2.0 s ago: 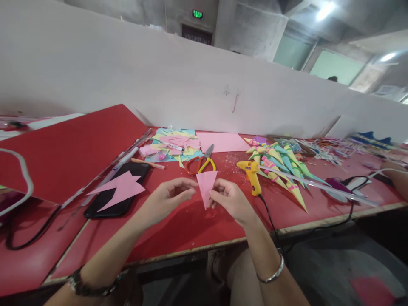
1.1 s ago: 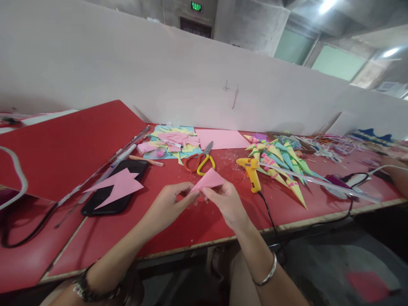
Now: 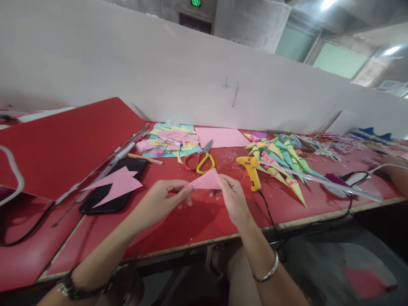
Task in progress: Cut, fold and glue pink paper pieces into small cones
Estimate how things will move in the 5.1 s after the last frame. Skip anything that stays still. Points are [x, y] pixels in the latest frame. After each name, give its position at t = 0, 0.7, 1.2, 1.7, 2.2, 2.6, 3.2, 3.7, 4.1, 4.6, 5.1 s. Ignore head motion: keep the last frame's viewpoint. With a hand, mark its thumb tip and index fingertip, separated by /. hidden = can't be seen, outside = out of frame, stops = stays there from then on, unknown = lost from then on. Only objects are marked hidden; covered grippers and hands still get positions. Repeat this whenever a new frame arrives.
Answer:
pink paper triangle: [207, 181] [211, 182] [210, 182] [207, 181] [206, 181] [206, 182] [205, 183] [201, 190] [202, 190] [200, 191] [198, 189]
left hand: [194, 187]/[188, 206] [196, 190]/[192, 207] [196, 188]/[190, 206] [193, 187]/[189, 203] [191, 187]/[186, 203] [189, 185]/[184, 203] [189, 185]/[186, 201] [196, 190]/[194, 192] [195, 187]/[192, 194] [192, 185]/[188, 195] [184, 176]/[185, 179]
right hand: [216, 176]/[212, 189] [204, 185]/[201, 186] [208, 184]/[208, 190] [210, 181]/[210, 189] [215, 176]/[210, 187] [223, 173]/[211, 182] [214, 176]/[210, 188] [205, 187]/[207, 195] stops

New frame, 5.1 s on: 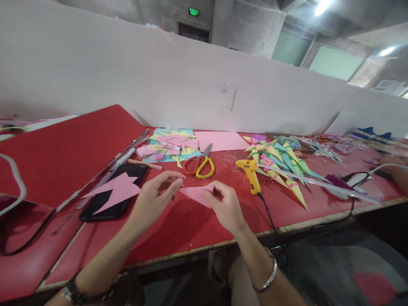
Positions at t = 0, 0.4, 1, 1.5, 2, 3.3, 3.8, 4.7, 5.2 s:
left hand: [183, 181]/[184, 184] [178, 179]/[174, 189] [183, 183]/[177, 193] [174, 176]/[176, 182] [160, 168]/[157, 194] [193, 189]/[188, 197] [191, 189]/[185, 200] [179, 202]/[178, 210] [175, 198]/[173, 208]
right hand: [203, 190]/[205, 199] [203, 190]/[206, 198] [206, 187]/[208, 195] [208, 186]/[209, 193] [207, 186]/[208, 193] [201, 190]/[201, 198] [204, 189]/[203, 197] [198, 193]/[198, 202] [196, 197]/[196, 208]

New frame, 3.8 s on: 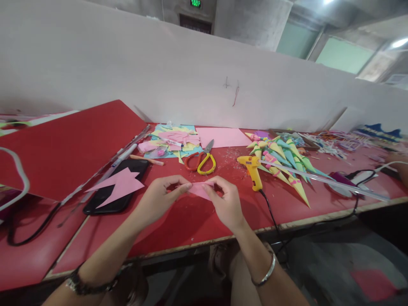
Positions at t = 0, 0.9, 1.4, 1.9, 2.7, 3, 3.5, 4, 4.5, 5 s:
pink paper triangle: [200, 190] [197, 194] [195, 196] [195, 193] [201, 188] [199, 183] [201, 188] [201, 182] [202, 181] [202, 177]
left hand: [192, 185]/[186, 196] [180, 197]/[179, 205] [176, 194]/[174, 203] [174, 179]/[171, 189] [193, 192]/[190, 202] [192, 193]/[194, 201] [192, 192]/[190, 203] [188, 186]/[185, 199] [186, 184]/[186, 196] [185, 182]/[186, 193]
right hand: [205, 184]/[204, 192] [199, 188]/[199, 198] [197, 192]/[197, 203] [204, 187]/[204, 195] [207, 186]/[206, 182] [200, 190]/[195, 187] [211, 183]/[207, 186] [177, 248]/[179, 265] [192, 223]/[181, 236] [211, 181]/[217, 173]

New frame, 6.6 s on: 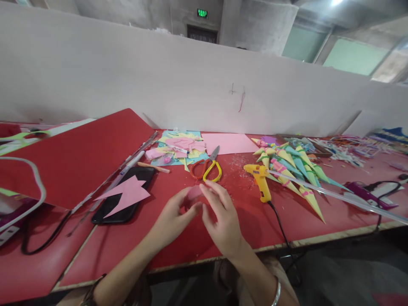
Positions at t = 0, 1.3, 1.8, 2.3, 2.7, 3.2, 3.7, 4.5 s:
pink paper triangle: [195, 196] [199, 207] [197, 205] [200, 206] [195, 211] [197, 217] [195, 221] hidden
left hand: [200, 202]/[201, 199] [203, 212]/[200, 218] [209, 215]/[216, 208] [198, 196]/[202, 218] [202, 208]/[197, 217] [204, 216]/[195, 221] [206, 229]/[196, 220] [210, 216]/[197, 221]
right hand: [207, 205]/[200, 184] [209, 202]/[203, 204] [209, 200]/[202, 201] [210, 204]/[205, 205] [199, 222]/[193, 212] [193, 228]/[187, 222] [186, 231]/[180, 214] [189, 233]/[184, 206]

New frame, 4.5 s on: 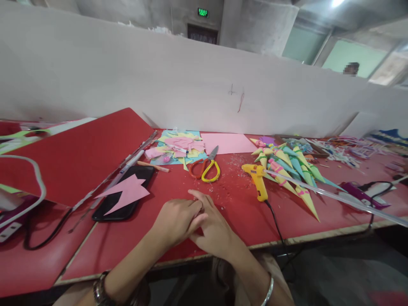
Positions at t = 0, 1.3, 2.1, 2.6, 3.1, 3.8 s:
pink paper triangle: hidden [197, 207] [195, 210] [118, 189] [131, 189] [153, 190]
flat pink paper cutouts: [128, 191] [128, 191] [128, 191] [128, 191] [131, 176] [129, 188]
left hand: [208, 214]/[195, 219] [205, 216]/[202, 200] [205, 221]/[203, 201] [134, 187]/[122, 191] [141, 187]/[134, 177] [205, 173]/[201, 167]
right hand: [188, 230]/[183, 205] [197, 217]/[195, 205] [209, 209]/[198, 200] [255, 189]/[261, 179] [263, 185]/[265, 179] [244, 181]/[243, 177]

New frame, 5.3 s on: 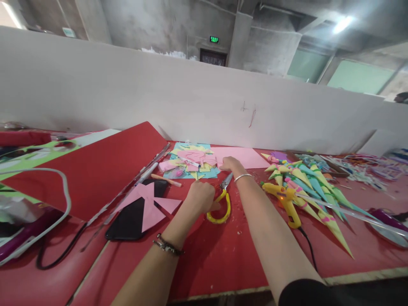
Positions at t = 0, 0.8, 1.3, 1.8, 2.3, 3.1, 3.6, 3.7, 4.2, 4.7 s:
red and yellow scissors: [221, 196] [224, 193] [224, 191] stops

